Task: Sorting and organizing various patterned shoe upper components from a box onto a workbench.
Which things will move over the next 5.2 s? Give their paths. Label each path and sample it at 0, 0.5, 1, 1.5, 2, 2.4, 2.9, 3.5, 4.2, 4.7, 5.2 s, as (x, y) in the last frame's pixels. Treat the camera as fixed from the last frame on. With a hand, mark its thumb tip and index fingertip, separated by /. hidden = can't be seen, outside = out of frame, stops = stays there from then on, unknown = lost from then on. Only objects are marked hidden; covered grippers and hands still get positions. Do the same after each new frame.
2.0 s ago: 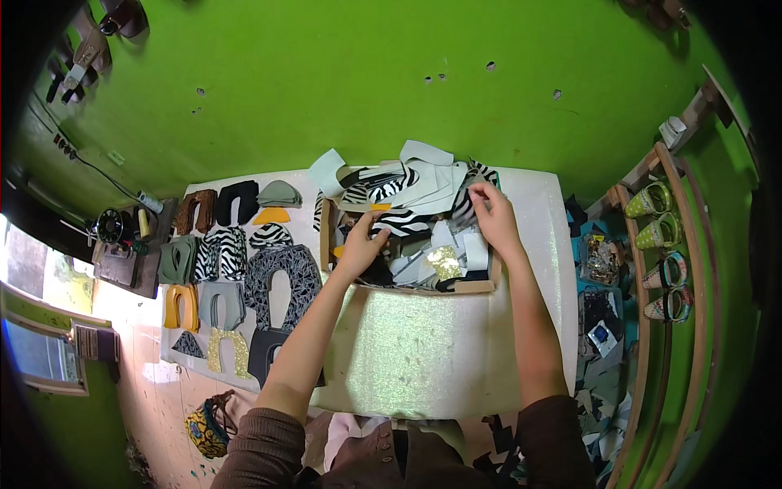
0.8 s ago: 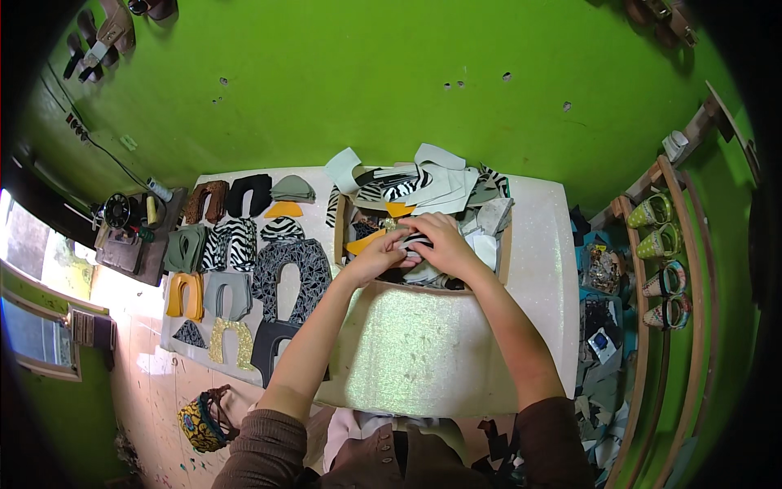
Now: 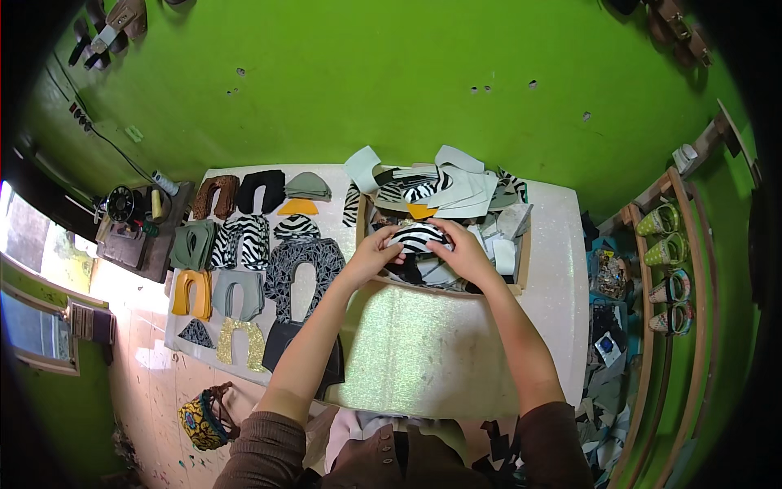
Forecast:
zebra-print half-moon pieces: (415, 237) (355, 226) (293, 225) stops
zebra-print half-moon pieces: hidden hidden hidden hidden hidden hidden hidden hidden hidden (455, 240) (439, 236)
left hand: (402, 246)/(405, 230) (351, 236)/(352, 218) (288, 236)/(287, 216) (286, 237)/(291, 223) (290, 243)/(293, 229) (295, 256)/(296, 237) (363, 268)/(366, 246) (456, 260)/(450, 252) (463, 242)/(458, 235) (449, 257)/(446, 247) (423, 245)/(426, 243)
right hand: (427, 247)/(429, 223) (375, 230)/(373, 212) (318, 228)/(315, 215) (319, 226)/(319, 220) (309, 239)/(308, 227) (305, 252)/(305, 242) (372, 267)/(369, 259) (486, 241)/(486, 234) (483, 245)/(486, 235) (457, 261)/(459, 254) (487, 233)/(494, 217)

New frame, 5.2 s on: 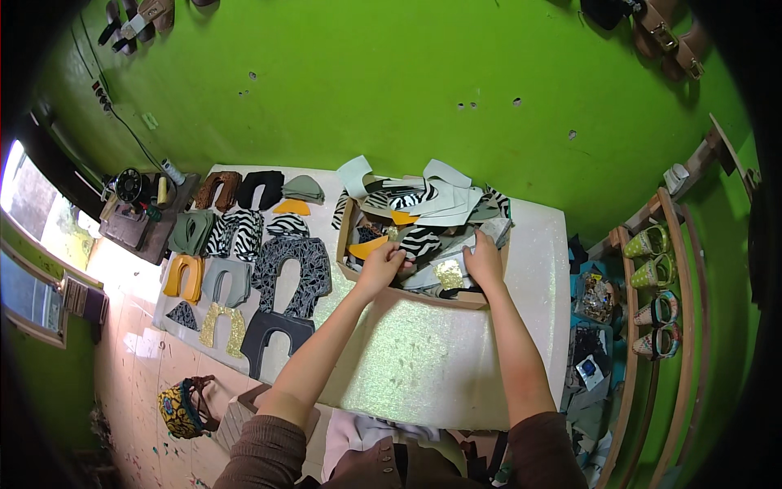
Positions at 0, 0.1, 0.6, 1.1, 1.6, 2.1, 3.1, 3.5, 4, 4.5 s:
zebra-print half-moon pieces: (419, 242) (419, 242) (410, 233) (425, 245) (399, 241) (357, 230) (294, 224) (294, 228) (289, 222) (289, 222)
left hand: (404, 251)/(407, 250) (402, 250)/(406, 250) (393, 244)/(399, 244) (397, 256)/(407, 255) (375, 242)/(389, 247) (337, 241)/(347, 242) (280, 226)/(281, 219) (281, 230)/(282, 220) (292, 242)/(304, 228) (346, 260)/(368, 242)
right hand: (469, 246)/(477, 231) (466, 245)/(475, 232) (474, 252)/(466, 246) (453, 251)/(444, 236) (427, 252)/(418, 237) (377, 237)/(381, 222) (313, 228)/(314, 217) (312, 233)/(313, 223) (313, 222)/(315, 213) (357, 231)/(354, 221)

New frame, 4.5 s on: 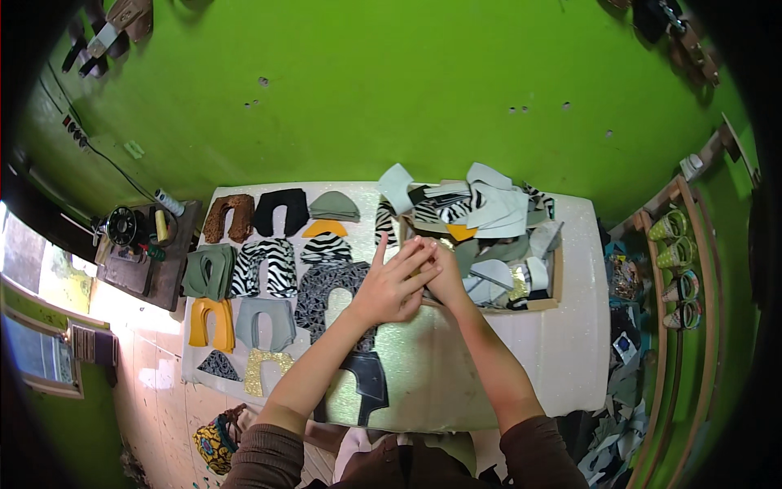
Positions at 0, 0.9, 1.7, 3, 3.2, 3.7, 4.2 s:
left hand: (415, 288)/(440, 268) (492, 303)/(516, 277) (459, 252)/(452, 227) (456, 258)/(456, 240) (485, 286)/(487, 256) (460, 276)/(471, 258) (463, 267)/(466, 250)
right hand: (417, 252)/(411, 241) (472, 269)/(470, 269) (496, 259)/(496, 259) (501, 254)/(503, 254) (489, 260)/(491, 254) (497, 258)/(493, 252) (489, 266)/(488, 256)

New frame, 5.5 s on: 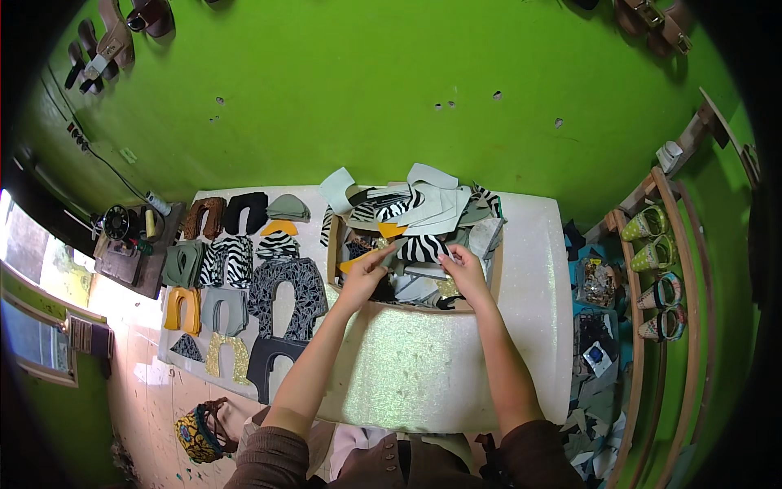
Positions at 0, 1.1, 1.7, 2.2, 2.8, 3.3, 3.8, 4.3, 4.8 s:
zebra-print half-moon pieces: (423, 248) (404, 253) (393, 248) (369, 249) (333, 239) (303, 229) (294, 226) (282, 242) (278, 245)
left hand: (384, 270)/(394, 246) (378, 259)/(380, 250) (379, 261)/(379, 250) (371, 271)/(372, 258) (279, 235)/(312, 236) (243, 229)/(278, 226) (241, 228)/(270, 226) (262, 251)/(262, 235) (293, 282)/(295, 264)
right hand: (439, 257)/(439, 255) (435, 270)/(442, 260) (411, 256)/(421, 257) (376, 265)/(377, 255) (350, 243)/(357, 236) (322, 232)/(325, 230) (310, 226)/(316, 224) (303, 244)/(308, 239) (307, 251)/(306, 245)

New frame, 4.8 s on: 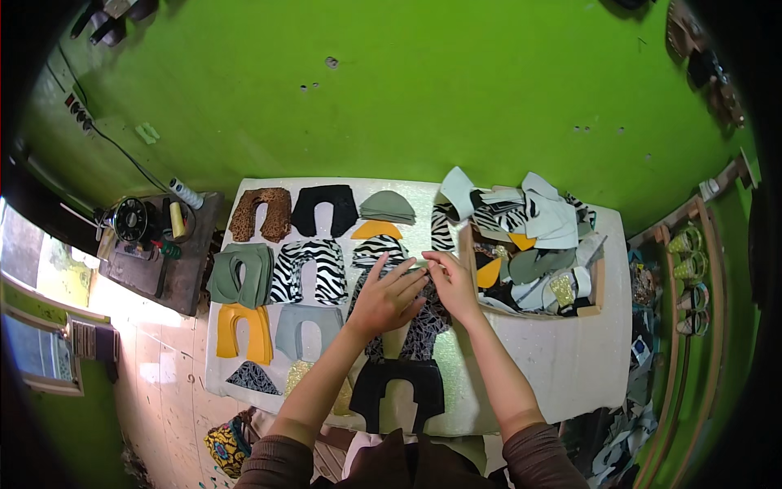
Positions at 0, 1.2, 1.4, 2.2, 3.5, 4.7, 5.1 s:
zebra-print half-moon pieces: hidden hidden hidden hidden (546, 274) (520, 264) (517, 264)
left hand: (419, 299)/(424, 279) (542, 305)/(535, 306) (540, 303)/(533, 303) (531, 291)/(522, 288) (546, 287)/(538, 275) (504, 274)/(503, 263) (501, 275)/(500, 264)
right hand: (431, 262)/(426, 255) (562, 284)/(558, 279) (556, 287)/(554, 285) (585, 244)/(584, 235) (556, 283)/(563, 260) (541, 278)/(539, 268) (541, 292)/(536, 283)

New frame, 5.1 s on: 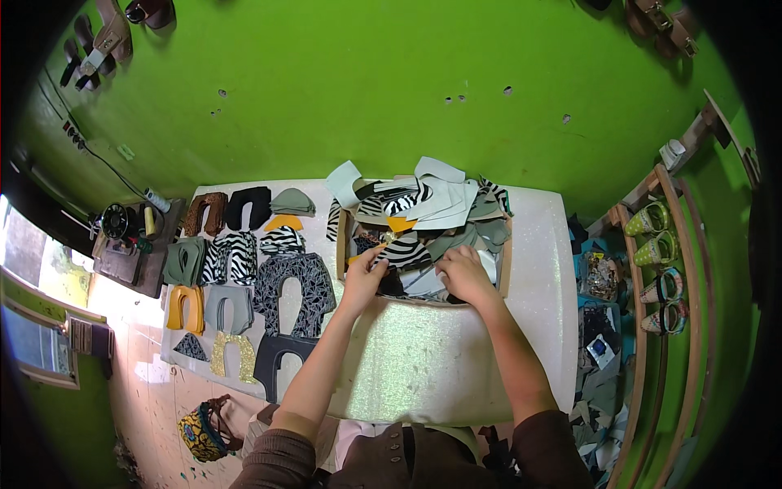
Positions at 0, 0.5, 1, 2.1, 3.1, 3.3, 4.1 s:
zebra-print half-moon pieces: (406, 249) (398, 246) (416, 253) (398, 272) (293, 247) (284, 243) (290, 243)
left hand: (385, 259)/(388, 250) (376, 251)/(382, 245) (383, 256)/(391, 249) (381, 269)/(389, 259) (280, 255)/(281, 240) (273, 253)/(272, 237) (284, 253)/(280, 228)
right hand: (444, 280)/(438, 270) (463, 255)/(454, 250) (450, 261)/(443, 253) (414, 267)/(409, 252) (309, 254)/(309, 244) (302, 254)/(299, 241) (299, 255)/(302, 229)

